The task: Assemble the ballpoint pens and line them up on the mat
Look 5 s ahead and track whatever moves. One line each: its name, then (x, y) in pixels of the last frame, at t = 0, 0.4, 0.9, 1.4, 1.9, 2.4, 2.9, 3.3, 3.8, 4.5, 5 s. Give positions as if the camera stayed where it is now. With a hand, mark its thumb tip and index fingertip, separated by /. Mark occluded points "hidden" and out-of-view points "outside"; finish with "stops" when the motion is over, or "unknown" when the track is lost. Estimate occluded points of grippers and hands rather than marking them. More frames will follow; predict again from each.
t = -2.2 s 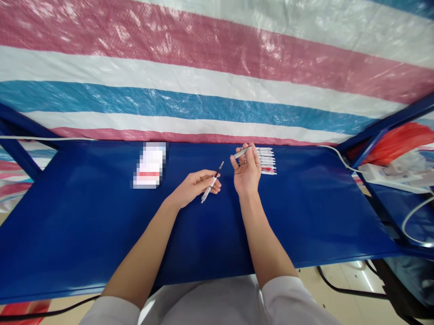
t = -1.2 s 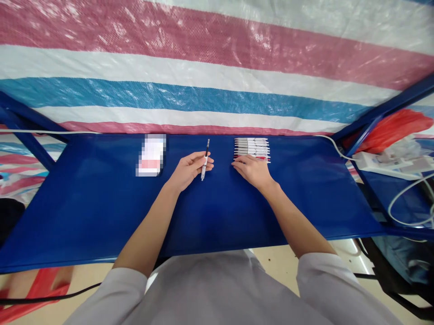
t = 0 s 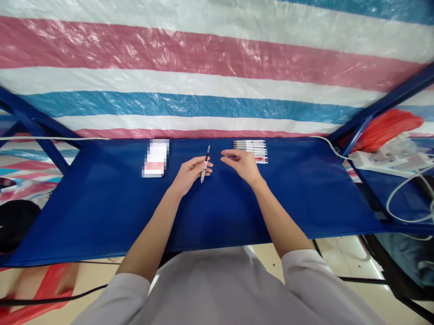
white pen barrel: (204, 172) (204, 167) (209, 164) (210, 164) (201, 164) (199, 157) (201, 159) (200, 159) (199, 157) (204, 162) (200, 159)
black ink refill: (208, 153) (212, 153) (217, 156) (218, 156) (227, 153) (217, 158) (218, 158) (219, 157) (218, 158) (217, 158) (215, 161)
left hand: (208, 163)/(210, 158) (212, 159)/(213, 156) (215, 159)/(215, 158) (216, 166)/(216, 162) (205, 156)/(206, 154) (200, 153)/(198, 150) (202, 155)/(201, 151) (202, 155)/(201, 151) (205, 157)/(201, 154) (208, 162)/(209, 162) (203, 156)/(200, 153)
right hand: (222, 158)/(221, 153) (220, 148)/(219, 146) (220, 148)/(220, 148) (219, 151)/(220, 150) (235, 141)/(234, 138) (218, 149)/(218, 146) (220, 147)/(220, 145) (222, 148)/(222, 145) (221, 148)/(221, 146) (220, 149)/(220, 147) (217, 150)/(218, 148)

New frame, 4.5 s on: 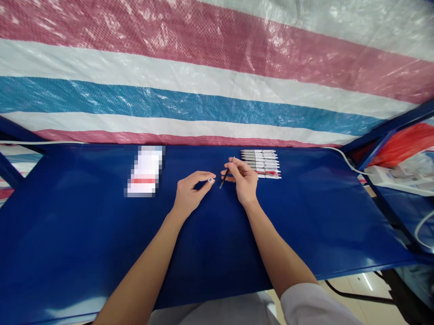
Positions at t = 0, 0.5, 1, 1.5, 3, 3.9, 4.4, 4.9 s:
white pen barrel: (210, 181) (204, 175) (203, 175) (204, 176) (198, 174) (206, 178) (209, 185) (208, 186)
black ink refill: (225, 174) (223, 178) (227, 175) (228, 174) (222, 178) (218, 166) (218, 170) (218, 170)
left hand: (215, 180)/(216, 180) (209, 172)/(204, 167) (207, 172)/(202, 166) (207, 172)/(204, 166) (203, 170)/(202, 161) (213, 178)/(214, 172) (216, 181)/(217, 180) (217, 182)/(216, 180)
right hand: (230, 164)/(229, 160) (227, 165)/(227, 161) (230, 169)/(226, 167) (230, 171)/(226, 169) (226, 167)/(226, 163) (225, 157)/(225, 152) (219, 165)/(220, 163) (219, 165)/(220, 165)

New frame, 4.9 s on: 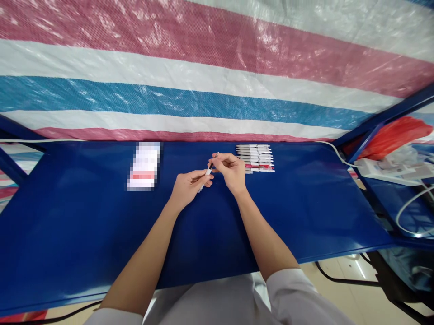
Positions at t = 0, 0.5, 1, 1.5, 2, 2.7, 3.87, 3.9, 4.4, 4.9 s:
white pen barrel: (204, 180) (200, 178) (197, 176) (203, 177) (204, 178) (205, 178) (197, 172) (198, 173) (197, 174) (202, 173)
black ink refill: (212, 164) (209, 157) (204, 153) (210, 156) (213, 156) (213, 157) (202, 151) (203, 151) (204, 153) (212, 159)
grey pen grip section: hidden (247, 181) (247, 181) (247, 181) (248, 185) (248, 183) (227, 160) (227, 160) (226, 155) (233, 138)
left hand: (212, 176)/(212, 173) (207, 173)/(207, 168) (204, 171)/(205, 165) (210, 173)/(209, 167) (212, 174)/(211, 168) (212, 175)/(211, 170) (204, 167)/(203, 163) (203, 167)/(203, 163) (205, 168)/(204, 165) (207, 174)/(208, 171)
right hand: (213, 159)/(214, 159) (211, 161)/(210, 155) (243, 173)/(236, 169) (247, 175)/(239, 170) (244, 174)/(237, 173) (240, 177)/(232, 176) (223, 156)/(223, 151) (223, 156)/(223, 151) (226, 152)/(226, 148) (235, 135)/(238, 132)

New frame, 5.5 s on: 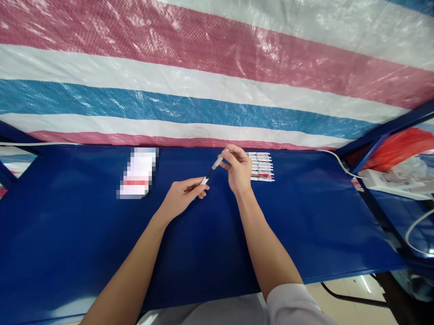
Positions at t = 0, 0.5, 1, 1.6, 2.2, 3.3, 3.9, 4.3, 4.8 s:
white pen barrel: (202, 184) (206, 185) (209, 188) (207, 196) (214, 182) (212, 184) (212, 182) (209, 192) (209, 183)
grey pen grip section: (218, 161) (215, 172) (220, 178) (220, 176) (224, 171) stops
left hand: (206, 186)/(208, 181) (210, 188)/(212, 183) (213, 191)/(216, 186) (215, 190)/(218, 194) (218, 183)/(220, 185) (217, 185)/(220, 187) (215, 184)/(217, 178) (217, 187)/(220, 191) (214, 184)/(215, 178)
right hand: (223, 152)/(227, 147) (219, 165)/(221, 160) (224, 168)/(227, 170) (224, 170)/(225, 167) (228, 163)/(232, 161) (228, 166)/(228, 160) (228, 164)/(234, 169) (229, 167)/(227, 163) (224, 164)/(233, 170)

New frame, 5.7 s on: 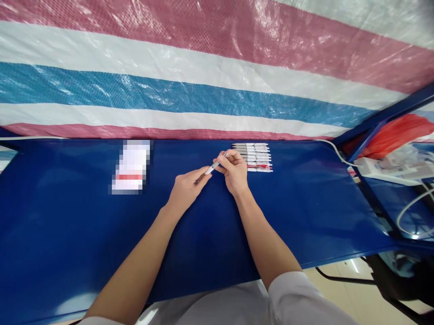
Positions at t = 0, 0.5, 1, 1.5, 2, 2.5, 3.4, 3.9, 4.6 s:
white pen barrel: (205, 174) (205, 187) (204, 174) (202, 186) (207, 177) (205, 188) (197, 164) (201, 161) (235, 163)
grey pen grip section: (217, 163) (220, 168) (217, 164) (218, 168) (219, 166) (219, 170) (180, 144) (168, 159) (214, 172)
left hand: (210, 175)/(212, 169) (213, 182)/(217, 184) (209, 175)/(211, 169) (211, 181)/(215, 183) (211, 178)/(214, 177) (213, 182)/(217, 187) (196, 157)/(195, 157) (184, 156)/(188, 158) (195, 172)/(197, 161)
right hand: (219, 156)/(225, 156) (223, 158)/(222, 155) (219, 157)/(224, 158) (223, 161)/(223, 158) (222, 157)/(227, 160) (223, 162)/(223, 160) (220, 154)/(216, 151) (212, 164)/(212, 159) (254, 153)/(244, 153)

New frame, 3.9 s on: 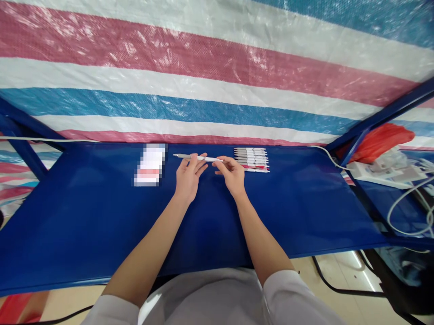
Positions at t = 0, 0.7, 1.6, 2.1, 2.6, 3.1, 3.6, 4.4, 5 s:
white pen barrel: (209, 159) (236, 162) stops
grey pen grip section: (183, 156) (219, 169) (219, 162) stops
left hand: (196, 154)/(198, 157) (202, 169)/(204, 161) (208, 174)/(206, 160) stops
right hand: (217, 161)/(217, 158) (251, 153)/(243, 154) (252, 157)/(249, 163) (253, 156)/(250, 162) (251, 157)/(249, 162) (253, 157)/(249, 162) (251, 156)/(248, 162) (251, 156)/(248, 162) (255, 157)/(248, 164)

